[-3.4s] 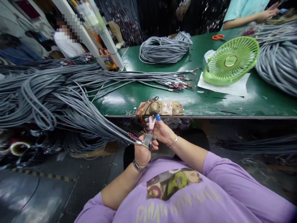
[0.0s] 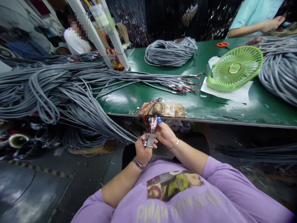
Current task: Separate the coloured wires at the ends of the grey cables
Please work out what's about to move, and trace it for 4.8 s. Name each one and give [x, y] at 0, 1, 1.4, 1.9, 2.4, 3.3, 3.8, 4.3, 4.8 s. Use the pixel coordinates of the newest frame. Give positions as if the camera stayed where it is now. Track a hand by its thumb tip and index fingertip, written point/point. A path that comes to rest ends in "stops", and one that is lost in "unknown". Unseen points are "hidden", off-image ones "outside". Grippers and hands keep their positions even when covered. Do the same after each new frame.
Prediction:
bunch of grey cables with coloured wire ends: [127, 136] [125, 136] [125, 136] [126, 136] [125, 135] [126, 135] [123, 138] [123, 143] [124, 145]
left hand: [153, 137]/[155, 138] [149, 139]/[151, 140] [147, 138]/[150, 141] [151, 140]/[154, 144] [149, 135]/[151, 138] [151, 137]/[153, 139] [152, 140]/[155, 137] [155, 153]/[151, 136] [157, 151]/[154, 148]
right hand: [157, 116]/[152, 121] [159, 116]/[152, 123] [151, 134]/[149, 134] [150, 136]/[148, 136] [157, 120]/[152, 126] [162, 114]/[154, 123] [160, 128]/[160, 130] [147, 145]/[149, 144] [150, 142]/[154, 140]

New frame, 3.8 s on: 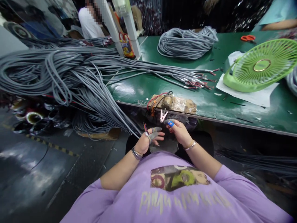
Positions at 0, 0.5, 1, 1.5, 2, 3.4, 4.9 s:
bunch of grey cables with coloured wire ends: [130, 126] [130, 132] [131, 133] [128, 128] [132, 128] [134, 127] [131, 123]
left hand: [158, 132]/[161, 130] [161, 145]/[157, 128] [163, 143]/[159, 141] [154, 131]/[154, 139] [159, 135]/[159, 142] [160, 140]/[156, 148] [159, 132]/[159, 138]
right hand: [168, 122]/[167, 124] [154, 137]/[155, 136] [157, 134]/[161, 132] [158, 135]/[161, 134] [158, 131]/[158, 130] [158, 131]/[157, 125] [164, 112]/[159, 119]

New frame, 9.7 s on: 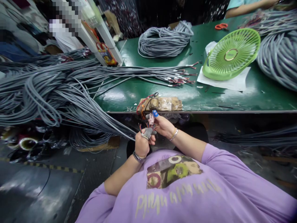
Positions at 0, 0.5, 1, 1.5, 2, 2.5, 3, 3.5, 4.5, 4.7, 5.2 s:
left hand: [151, 128]/[154, 134] [150, 131]/[154, 136] [150, 128]/[154, 134] [151, 132]/[154, 138] [153, 134]/[154, 142] [157, 135]/[157, 144] [157, 135]/[159, 141] [149, 131]/[153, 136] [150, 130]/[153, 136] [151, 129]/[154, 136] [151, 131]/[153, 138]
right hand: [153, 109]/[148, 117] [153, 112]/[149, 117] [152, 111]/[149, 116] [156, 111]/[150, 119] [155, 125]/[153, 130] [151, 133]/[151, 134] [152, 132]/[154, 132] [151, 129]/[155, 130] [153, 111]/[147, 119] [152, 109]/[148, 117] [156, 108]/[148, 118]

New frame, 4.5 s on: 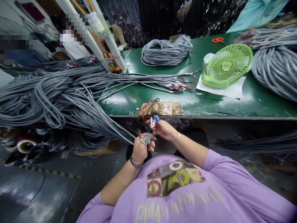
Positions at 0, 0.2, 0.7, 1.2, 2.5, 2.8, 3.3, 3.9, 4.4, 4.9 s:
right hand: [154, 115]/[149, 123] [154, 114]/[150, 121] [157, 113]/[150, 122] [155, 115]/[150, 121] [157, 116]/[155, 123] [155, 114]/[150, 122] [156, 113]/[150, 121] [157, 117]/[153, 124] [156, 114]/[150, 122] [158, 114]/[150, 122]

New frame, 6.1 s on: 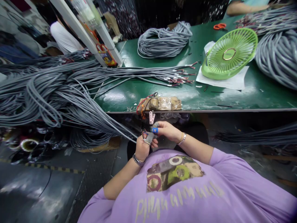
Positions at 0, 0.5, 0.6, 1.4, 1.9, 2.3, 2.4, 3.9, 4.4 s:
left hand: [152, 134]/[155, 140] [147, 133]/[151, 138] [146, 132]/[150, 137] [150, 128]/[153, 132] [151, 129]/[153, 134] [149, 131]/[152, 136] [149, 130]/[152, 136] [148, 128]/[151, 131] [148, 128]/[151, 131]
right hand: [153, 131]/[154, 131] [150, 130]/[153, 130] [152, 128]/[155, 129] [154, 109]/[149, 118] [154, 108]/[149, 116] [152, 112]/[148, 117] [153, 112]/[148, 118] [154, 111]/[149, 119] [154, 110]/[149, 116]

